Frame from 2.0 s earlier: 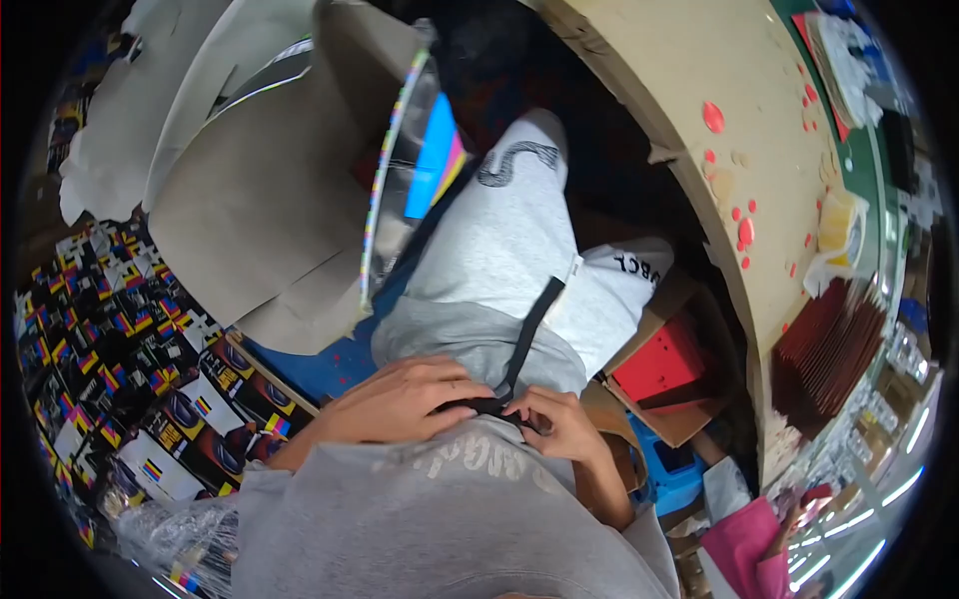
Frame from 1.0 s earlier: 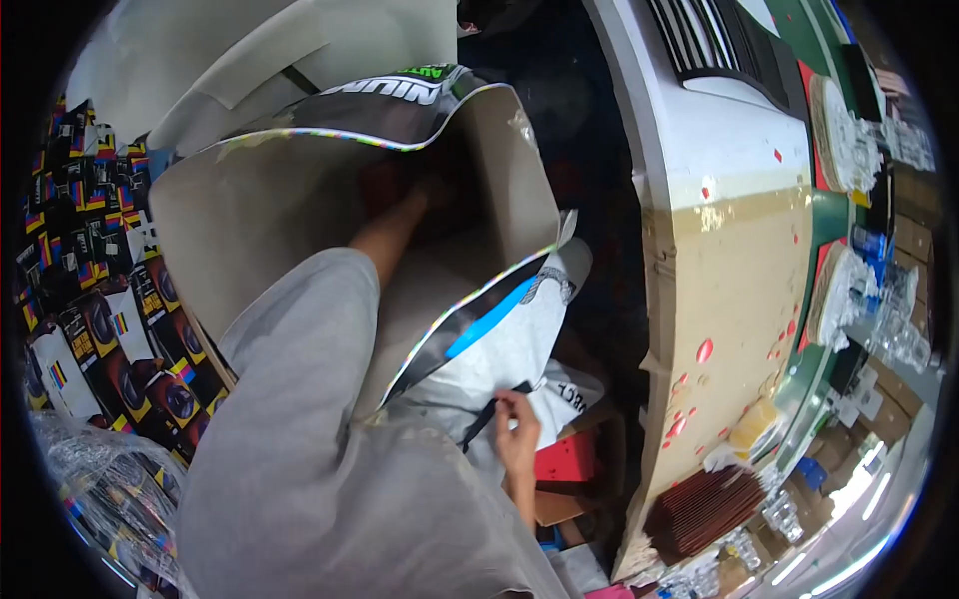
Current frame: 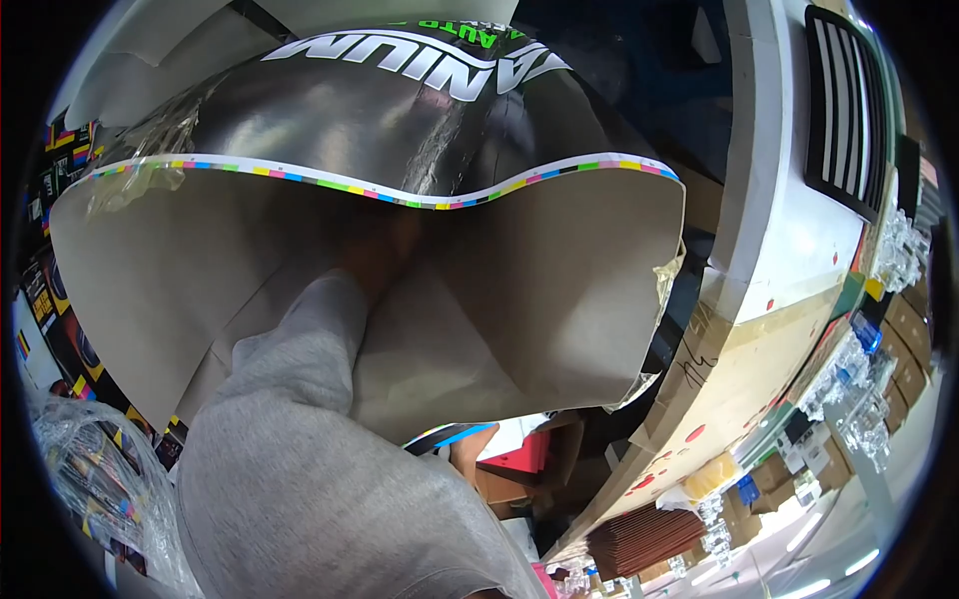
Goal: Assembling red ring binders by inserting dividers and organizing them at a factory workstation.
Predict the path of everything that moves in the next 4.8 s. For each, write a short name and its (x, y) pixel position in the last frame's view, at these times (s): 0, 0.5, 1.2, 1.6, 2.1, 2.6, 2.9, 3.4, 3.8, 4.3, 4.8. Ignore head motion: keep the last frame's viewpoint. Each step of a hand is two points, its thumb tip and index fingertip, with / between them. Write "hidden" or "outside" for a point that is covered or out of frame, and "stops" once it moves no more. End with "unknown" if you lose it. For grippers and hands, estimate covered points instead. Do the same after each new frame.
flat stack of glossy red cardboard sheets: hidden hidden (390, 160) (400, 213) (228, 529) outside (684, 587) (707, 559) (707, 574) (707, 574) (715, 570)
left hand: (406, 179)/(391, 173) (406, 197)/(388, 191) (415, 158)/(392, 147) (386, 157)/(361, 122) (68, 415)/(34, 288) unknown
right hand: (468, 400)/(466, 397) (455, 412)/(466, 422) (465, 380)/(459, 377) (464, 365)/(459, 361) (476, 370)/(467, 368) outside/(657, 527) (653, 558)/(685, 515) (654, 505)/(693, 497) (659, 513)/(694, 504) (662, 491)/(678, 491) (685, 525)/(705, 534)

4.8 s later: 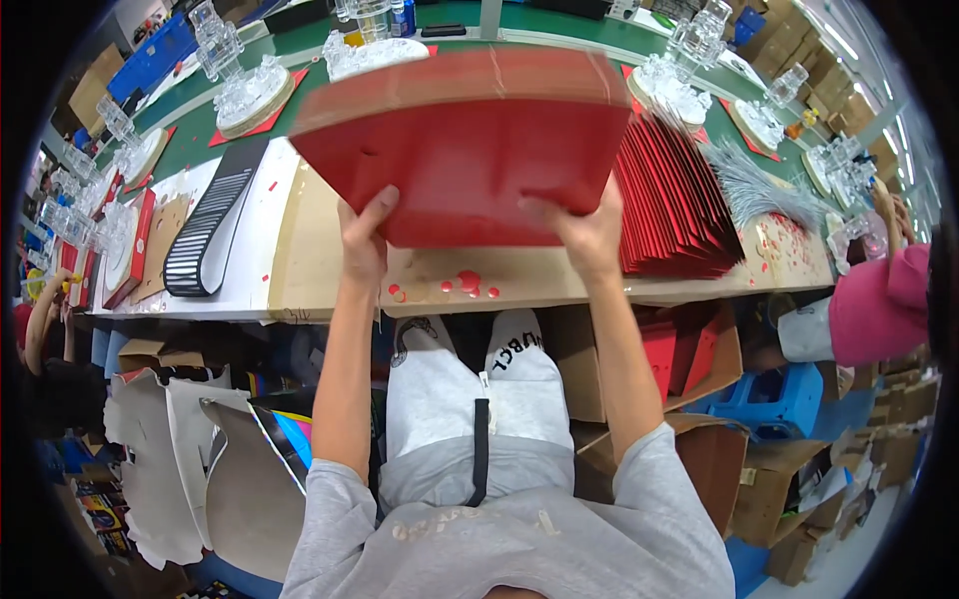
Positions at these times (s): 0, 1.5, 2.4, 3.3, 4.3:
flat stack of glossy red cardboard sheets: (468, 153) (429, 155) (416, 166) (440, 197) (442, 195)
left hand: (387, 191)/(370, 153) (373, 248)/(351, 194) (358, 183)/(352, 166) (333, 209)/(345, 196) (375, 350)/(375, 358)
right hand: (521, 200)/(553, 144) (518, 224)/(507, 178) (481, 182)/(488, 159) (544, 187)/(530, 191) (522, 320)/(524, 327)

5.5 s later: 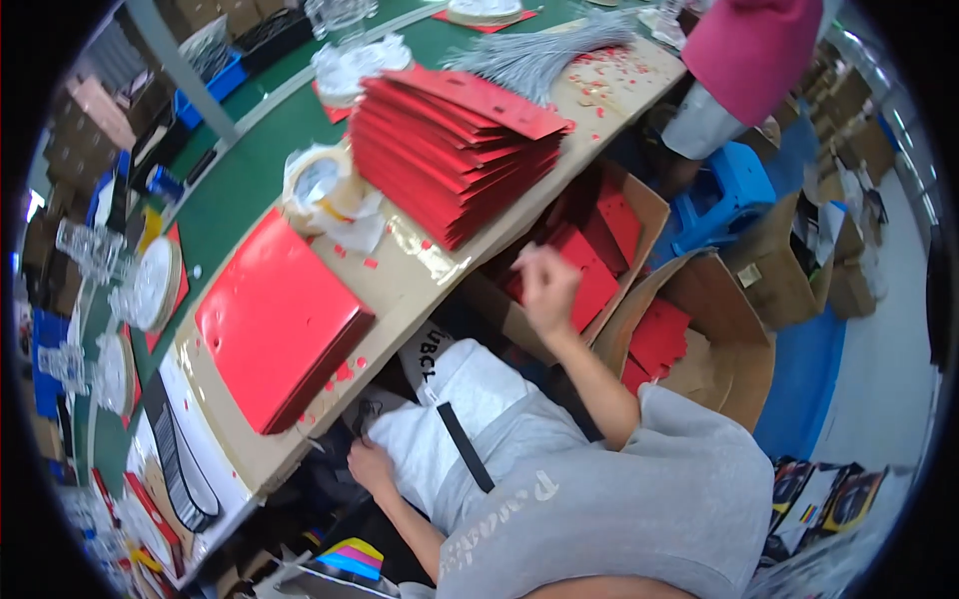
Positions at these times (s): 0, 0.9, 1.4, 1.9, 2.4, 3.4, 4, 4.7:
fanned stack of red punched boards: (450, 150) (468, 145) (473, 143) (457, 151) (456, 139) (456, 121) (447, 122) (449, 113)
left hand: (369, 432)/(365, 440) (392, 141)/(406, 148) (435, 116)/(440, 125) (421, 133)/(425, 139) (418, 146)/(416, 148) (480, 226)/(353, 159) (373, 171)/(335, 142) (465, 151)/(411, 139)
right hand: (532, 248)/(528, 261) (501, 111)/(541, 126) (504, 109)/(525, 125) (493, 110)/(507, 135) (512, 123)/(523, 132) (558, 139)/(534, 99) (539, 139)/(523, 106) (534, 134)/(522, 106)

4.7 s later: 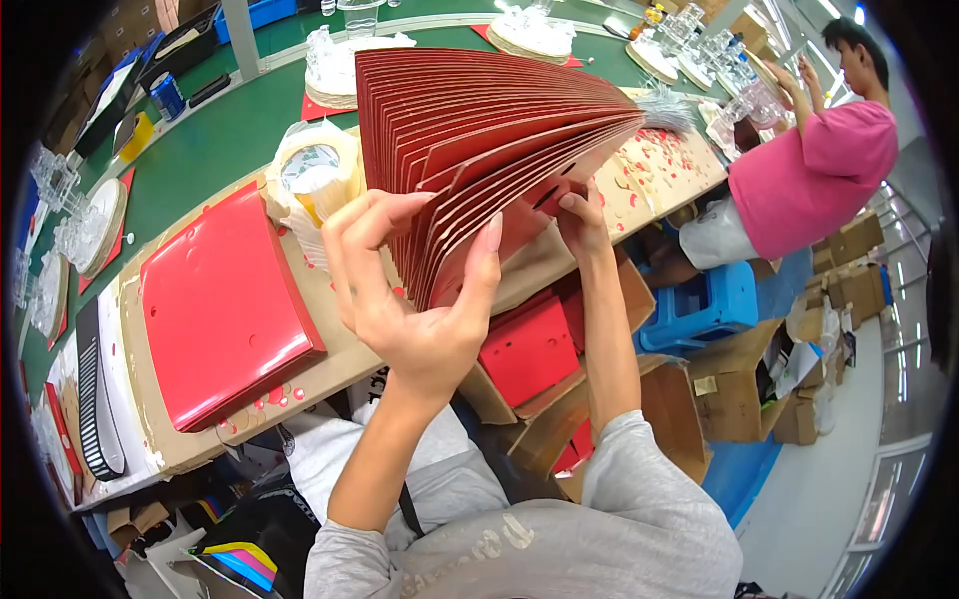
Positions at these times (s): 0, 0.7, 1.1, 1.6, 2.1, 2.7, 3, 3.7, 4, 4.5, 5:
fanned stack of red punched boards: (479, 157) (485, 147) (488, 158) (493, 161) (483, 156) (498, 159) (508, 150) (457, 182) (466, 187) (470, 165) (639, 208)
left hand: (486, 227)/(424, 190) (510, 296)/(450, 238) (504, 320)/(449, 263) (490, 294)/(412, 231) (489, 285)/(424, 247) (503, 302)/(334, 251) (530, 262)/(475, 141) (428, 303)/(332, 203) (435, 309)/(346, 201) (419, 223)/(382, 163) (636, 199)/(612, 201)
right hand: (556, 200)/(554, 162) (574, 198)/(562, 168) (576, 204)/(562, 174) (580, 202)/(567, 173) (571, 200)/(560, 167) (580, 202)/(560, 167) (578, 197)/(556, 167) (527, 221)/(534, 154) (540, 231)/(537, 180) (551, 196)/(554, 154) (684, 196)/(666, 205)

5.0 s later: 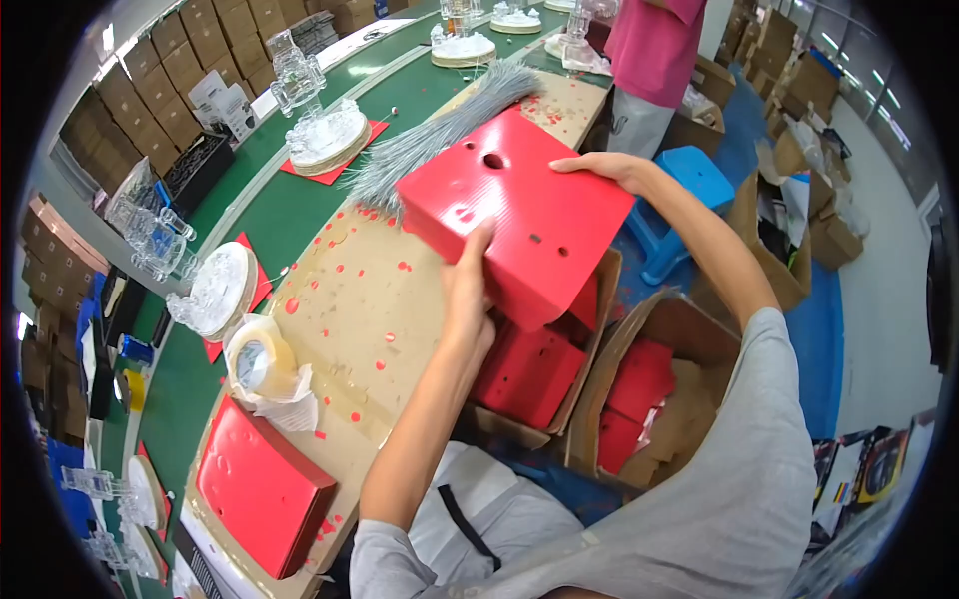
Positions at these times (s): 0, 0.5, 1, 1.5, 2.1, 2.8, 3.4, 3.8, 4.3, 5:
flat stack of glossy red cardboard sheets: (259, 487) (259, 487) (259, 487) (259, 487) (259, 487) (259, 487) (249, 507) (240, 527) stops
fanned stack of red punched boards: (512, 213) (552, 153) (532, 159) (527, 152) stops
black foam adhesive sheet with white stripes: (202, 577) (202, 577) (202, 577) (202, 577) (202, 577) (202, 577) (202, 577) (202, 577) (224, 572) (208, 549)
left hand: (484, 224)/(483, 228) (542, 148)/(545, 172) (550, 215)/(506, 176) (521, 214)/(507, 188) (303, 497)/(295, 480) (272, 572)/(258, 566) (260, 563)/(253, 538) (246, 567)/(242, 546) (187, 552)/(179, 565) (180, 563)/(175, 553)
right hand: (549, 168)/(545, 183) (577, 121)/(580, 135) (551, 119)/(550, 128) (535, 45)/(536, 43) (327, 363)/(323, 360) (342, 377)/(336, 372) (299, 462)/(292, 427) (304, 455)/(296, 421) (319, 432)/(303, 418) (311, 444)/(298, 426)

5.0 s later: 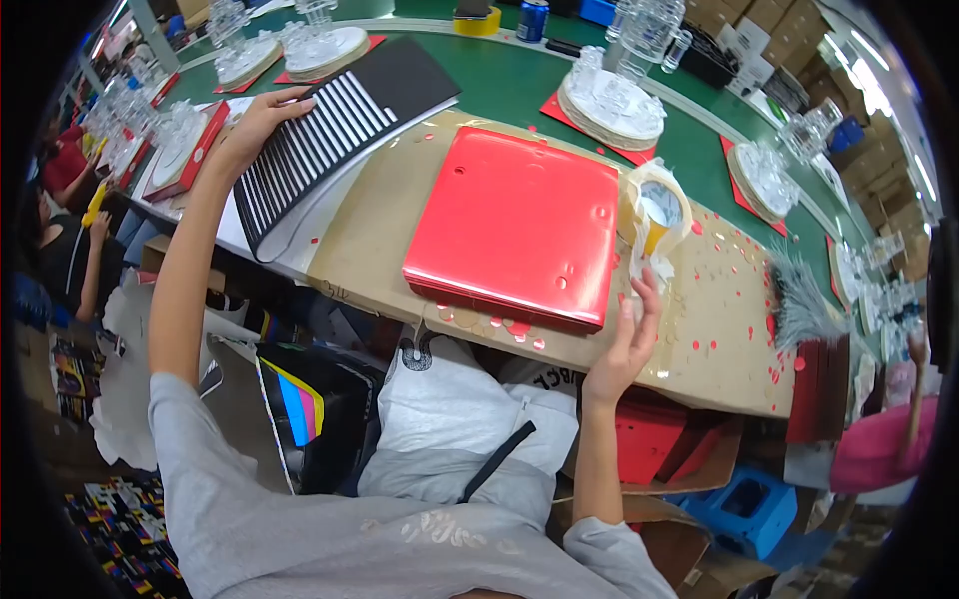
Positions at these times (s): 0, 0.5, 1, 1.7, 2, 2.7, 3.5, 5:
black foam adhesive sheet with white stripes: (333, 138) (457, 212) (404, 227) (312, 283) (300, 283) (285, 271) (338, 231) (356, 199)
small black foam pad: hidden hidden hidden hidden (402, 309) (471, 210) (471, 224) hidden
left hand: (314, 103)/(317, 94) (431, 176)/(454, 125) (420, 366)/(415, 306) (417, 359)/(402, 333) (415, 368)/(394, 338) (312, 331)/(296, 296) (366, 252)/(379, 249) (421, 264)/(409, 221)
right hand: (637, 301)/(639, 277) (554, 248)/(557, 211) (480, 304)/(504, 251) (418, 332)/(411, 310) (417, 324)/(409, 304) (492, 209)/(487, 202) (480, 240)/(476, 227) (552, 187)/(557, 138)

